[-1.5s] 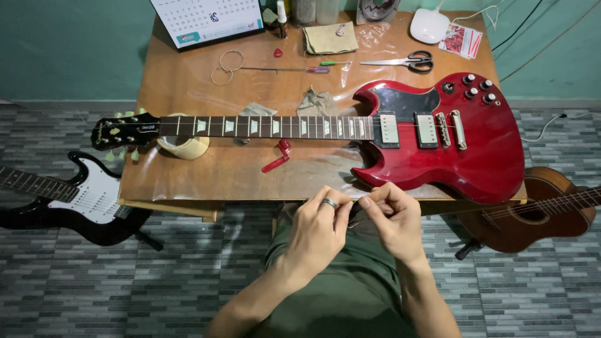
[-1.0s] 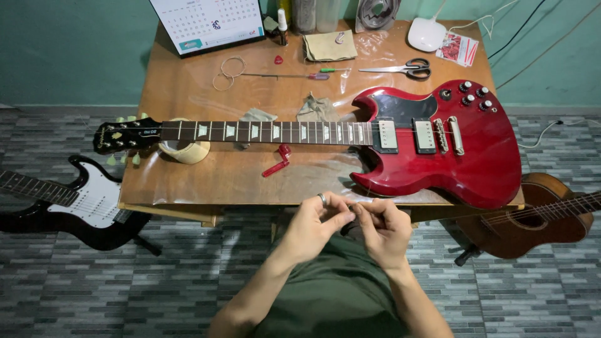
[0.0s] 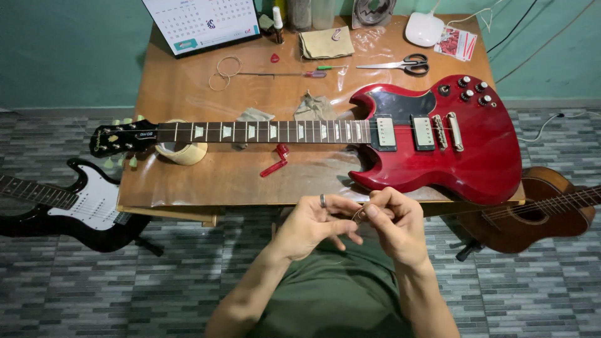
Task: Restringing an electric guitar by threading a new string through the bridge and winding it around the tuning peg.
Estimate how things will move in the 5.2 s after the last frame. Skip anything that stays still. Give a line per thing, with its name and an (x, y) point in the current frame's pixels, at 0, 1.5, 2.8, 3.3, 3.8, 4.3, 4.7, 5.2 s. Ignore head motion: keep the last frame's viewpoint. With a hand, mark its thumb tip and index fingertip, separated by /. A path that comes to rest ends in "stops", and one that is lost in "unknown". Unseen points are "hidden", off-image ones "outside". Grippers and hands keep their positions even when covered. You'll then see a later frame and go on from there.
thin metal guitar string: (361, 214) (351, 209) (337, 257) (358, 217) (335, 181) (340, 184) stops
left hand: (357, 227)/(360, 210) (345, 198)/(345, 199) (338, 176)/(345, 184) (334, 175)/(324, 192) (303, 158)/(297, 177) (315, 164)/(309, 181) (323, 164)/(319, 182) (331, 165)/(328, 183)
right hand: (366, 205)/(364, 213) (361, 203)/(357, 198) (335, 217)/(335, 213) (349, 181)/(340, 176) (357, 177)/(341, 170) (367, 157)/(358, 164) (365, 164)/(352, 166) (342, 172)/(342, 176)

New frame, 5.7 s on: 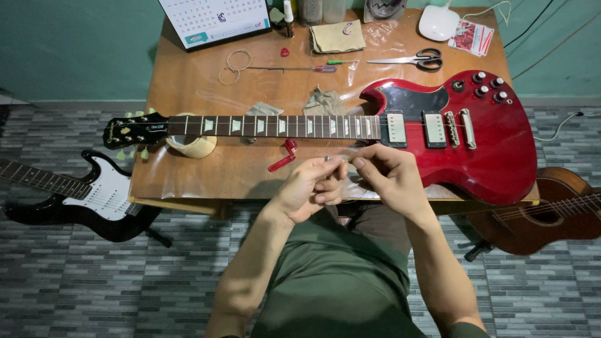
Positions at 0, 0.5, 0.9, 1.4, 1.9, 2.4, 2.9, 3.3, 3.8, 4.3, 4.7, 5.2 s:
thin metal guitar string: (351, 177) (356, 181) (350, 179) (353, 178) (344, 173) (357, 173) (362, 169) (364, 168) (357, 184) (344, 161) (354, 179) (350, 179)
left hand: (339, 158)/(343, 174) (338, 163)/(344, 176) (340, 160)/(348, 176) (341, 165)/(359, 169) (336, 150)/(348, 152) (342, 158)/(339, 175) (342, 160)/(339, 176) (341, 157)/(346, 173) (356, 162)/(366, 182) (311, 139)/(328, 160) (353, 160)/(366, 176) (341, 156)/(335, 177)
right hand: (355, 160)/(351, 161) (371, 151)/(362, 154) (354, 162)/(348, 166) (363, 153)/(352, 157) (349, 183)/(344, 185) (360, 164)/(355, 173) (387, 154)/(395, 185) (370, 162)/(366, 140) (371, 172)/(356, 163) (386, 164)/(375, 151) (360, 176)/(357, 170) (353, 171)/(344, 160)

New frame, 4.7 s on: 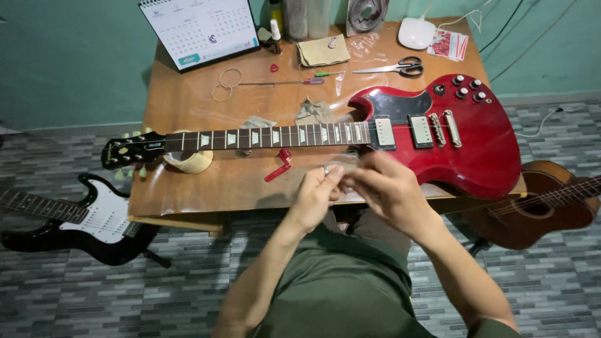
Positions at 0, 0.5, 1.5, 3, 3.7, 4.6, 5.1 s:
thin metal guitar string: (346, 183) (342, 183) (349, 190) (342, 179) (349, 194) stops
left hand: (343, 165)/(357, 180) (332, 162)/(328, 182) (335, 170)/(335, 190) (323, 160)/(333, 180) (336, 172)/(342, 184) (337, 175)/(345, 195) (340, 174)/(347, 193)
right hand: (351, 180)/(347, 174) (344, 175)/(335, 166) (367, 163)/(362, 155) (371, 169)/(366, 157) (347, 201)/(349, 204) (372, 207)/(350, 175) (354, 211)/(356, 178)

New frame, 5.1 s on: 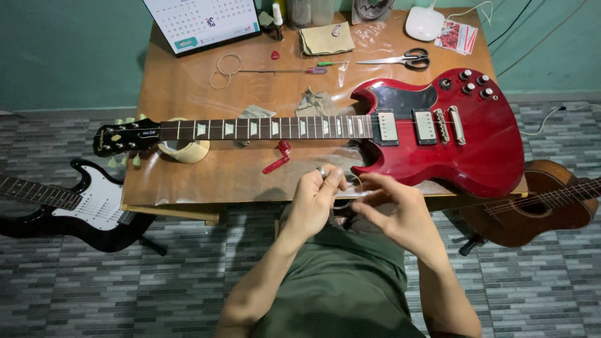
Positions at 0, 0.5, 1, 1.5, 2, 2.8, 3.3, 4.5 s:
thin metal guitar string: (346, 190) (344, 190) (345, 190) (212, 94) (192, 63) stops
red plastic string winder: (279, 160) (279, 160) (279, 160) (279, 160) (279, 160) (279, 160) (279, 160) (141, 109)
left hand: (340, 171)/(346, 191) (329, 168)/(334, 185) (331, 170)/(344, 184) (203, 85)/(205, 88) (180, 52)/(172, 61) (97, 164)/(94, 161) (90, 133)/(84, 131) (120, 160)/(106, 164)
right hand: (353, 210)/(356, 176) (374, 186)/(367, 182) (354, 182)/(356, 173) (335, 162)/(333, 151) (333, 178)/(329, 175) (405, 126)/(403, 128) (333, 151)/(325, 147) (139, 111)/(145, 112)

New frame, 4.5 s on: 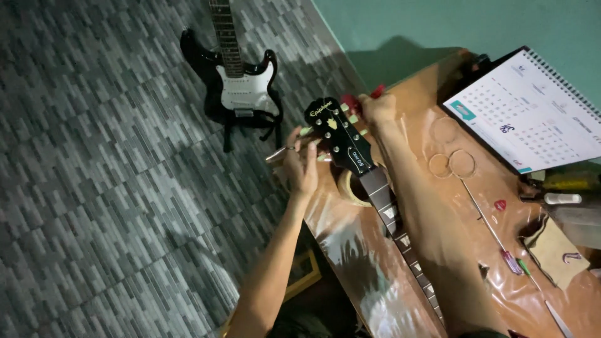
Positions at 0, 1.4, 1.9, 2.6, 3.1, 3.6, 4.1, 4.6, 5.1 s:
red plastic string winder: (362, 97) (355, 107) (354, 103) (360, 90) (365, 94) (356, 106) (351, 107) (352, 108) (349, 99)
right hand: (359, 98)/(361, 104) (359, 101)/(364, 107) (360, 90)/(369, 97) (368, 85)/(370, 90) (358, 94)/(362, 85) (358, 104)/(360, 101) (352, 108)/(361, 108) (354, 103)/(371, 112) (351, 89)/(354, 94)

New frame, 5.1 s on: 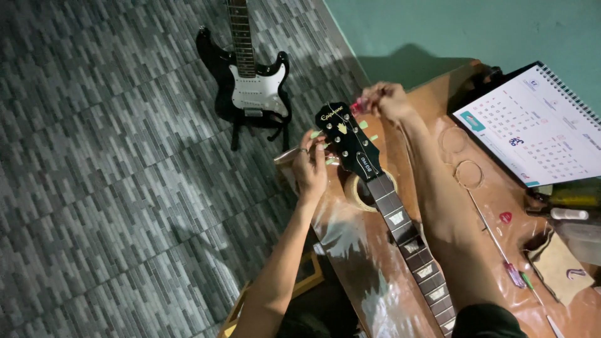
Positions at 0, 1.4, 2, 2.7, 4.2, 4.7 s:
red plastic string winder: (360, 105) (359, 98) (362, 113) (356, 100) (376, 119) (372, 109)
right hand: (362, 95)/(365, 100) (360, 77)/(364, 87) (359, 104)/(373, 116) (358, 75)/(363, 88) (382, 112)/(387, 119) (372, 103)/(381, 106)

